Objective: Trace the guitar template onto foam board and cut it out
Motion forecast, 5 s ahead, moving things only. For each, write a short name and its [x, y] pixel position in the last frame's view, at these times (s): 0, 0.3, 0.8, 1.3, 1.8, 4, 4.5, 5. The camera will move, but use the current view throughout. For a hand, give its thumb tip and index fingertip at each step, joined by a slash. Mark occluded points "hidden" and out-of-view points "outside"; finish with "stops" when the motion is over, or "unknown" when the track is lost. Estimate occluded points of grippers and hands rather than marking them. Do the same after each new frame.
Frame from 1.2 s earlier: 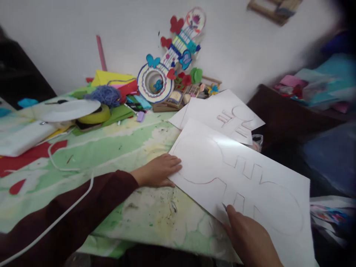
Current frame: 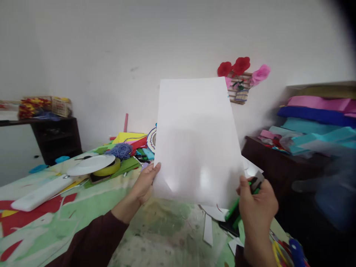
white foam board with traced guitar outline: [197, 139] [196, 145] [195, 155] [193, 154] [184, 162] [171, 180] [194, 132] [190, 202]
green and black utility knife: [242, 202] [240, 205] [241, 206] [238, 206] [236, 207] [216, 245] [240, 243] [262, 261]
left hand: [164, 164]/[166, 162] [164, 168]/[167, 167] [168, 177]/[169, 171] [167, 181]/[168, 175] [162, 172]/[162, 171] [151, 172]/[151, 168] [148, 172]/[154, 163] [158, 241]/[175, 231]
right hand: [240, 177]/[244, 185] [233, 176]/[236, 182] [227, 183]/[235, 186] [226, 184]/[233, 187] [222, 187]/[227, 187] [199, 225]/[204, 228] [237, 213]/[241, 219] [253, 229]/[259, 240]

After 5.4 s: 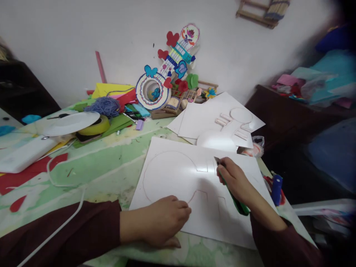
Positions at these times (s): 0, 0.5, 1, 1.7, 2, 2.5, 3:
white foam board with traced guitar outline: [200, 185] [196, 191] stops
green and black utility knife: [234, 191] [196, 155] [195, 152] [196, 147] [197, 150] [197, 154] [200, 158]
left hand: [183, 238]/[186, 221] [187, 177]/[183, 161] [186, 183]/[182, 164] stops
right hand: [219, 164]/[218, 171] [181, 149]/[184, 151] [177, 154]/[180, 155] [181, 156]/[181, 159] [181, 156]/[181, 158] [185, 158]/[186, 160] [191, 161]/[191, 163]

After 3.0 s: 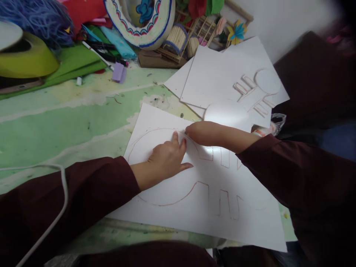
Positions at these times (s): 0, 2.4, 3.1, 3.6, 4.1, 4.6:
green and black utility knife: [210, 136] [257, 168] [266, 160] [255, 156] [241, 150] [249, 150]
right hand: [197, 138]/[196, 141] [223, 145]/[225, 152] [253, 146]/[253, 146] [238, 138]/[238, 138] [219, 136]/[222, 133] [222, 140]/[230, 139]

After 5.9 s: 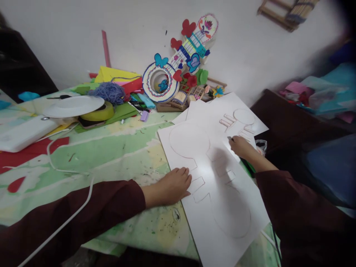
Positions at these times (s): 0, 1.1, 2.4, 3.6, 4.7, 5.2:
white foam board with traced guitar outline: [210, 174] [202, 171] [202, 171] [202, 171] [205, 169] [209, 172]
green and black utility knife: [244, 159] [199, 161] [204, 163] [220, 180] [267, 200] [279, 231]
left hand: [190, 194]/[191, 179] [191, 196]/[189, 180] [190, 195]/[187, 178] [191, 196]/[187, 177] [187, 180]/[179, 171] [178, 130]/[172, 126]
right hand: [228, 143]/[228, 147] [183, 158]/[180, 156] [190, 161]/[186, 160] [204, 173]/[198, 171] [238, 172]/[245, 176] [263, 200]/[265, 206]

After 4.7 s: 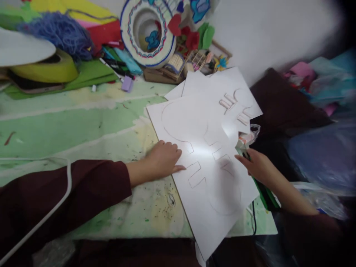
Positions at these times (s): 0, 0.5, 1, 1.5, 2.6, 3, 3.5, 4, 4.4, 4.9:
white foam board with traced guitar outline: [203, 154] [206, 156] [197, 151] [182, 142] [156, 143] stops
green and black utility knife: [260, 184] [261, 206] [279, 206] [238, 180] [198, 184] [197, 185] [198, 183] [198, 184] [200, 189] [204, 202]
left hand: [184, 165]/[175, 155] [173, 107]/[166, 101] unknown
right hand: [236, 157]/[241, 161] [252, 181]/[252, 185] [278, 181]/[278, 189] [226, 156]/[221, 158] [181, 157]/[180, 160] [180, 157]/[180, 160] [180, 156]/[180, 160] [181, 162]/[179, 161] [182, 166]/[180, 166] [185, 176]/[183, 175]

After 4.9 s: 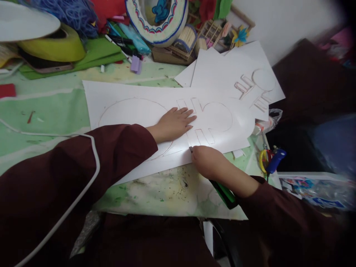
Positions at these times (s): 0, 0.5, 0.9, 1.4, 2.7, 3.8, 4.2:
white foam board with traced guitar outline: [167, 125] [167, 125] [167, 125] [175, 124] [179, 147] [208, 126] [177, 134]
green and black utility knife: [218, 185] [230, 207] [229, 205] [220, 184] [245, 206] [250, 164] [261, 195]
left hand: [192, 127]/[196, 117] [192, 126]/[196, 117] [192, 126]/[196, 116] [182, 97]/[180, 85] [203, 90]/[209, 80] [163, 91]/[156, 74] [153, 107]/[155, 101]
right hand: [198, 160]/[195, 160] [206, 173]/[204, 177] [207, 169]/[209, 177] [206, 157]/[210, 164] [221, 177]/[218, 178] [236, 142]/[241, 147] [231, 165]/[237, 169]

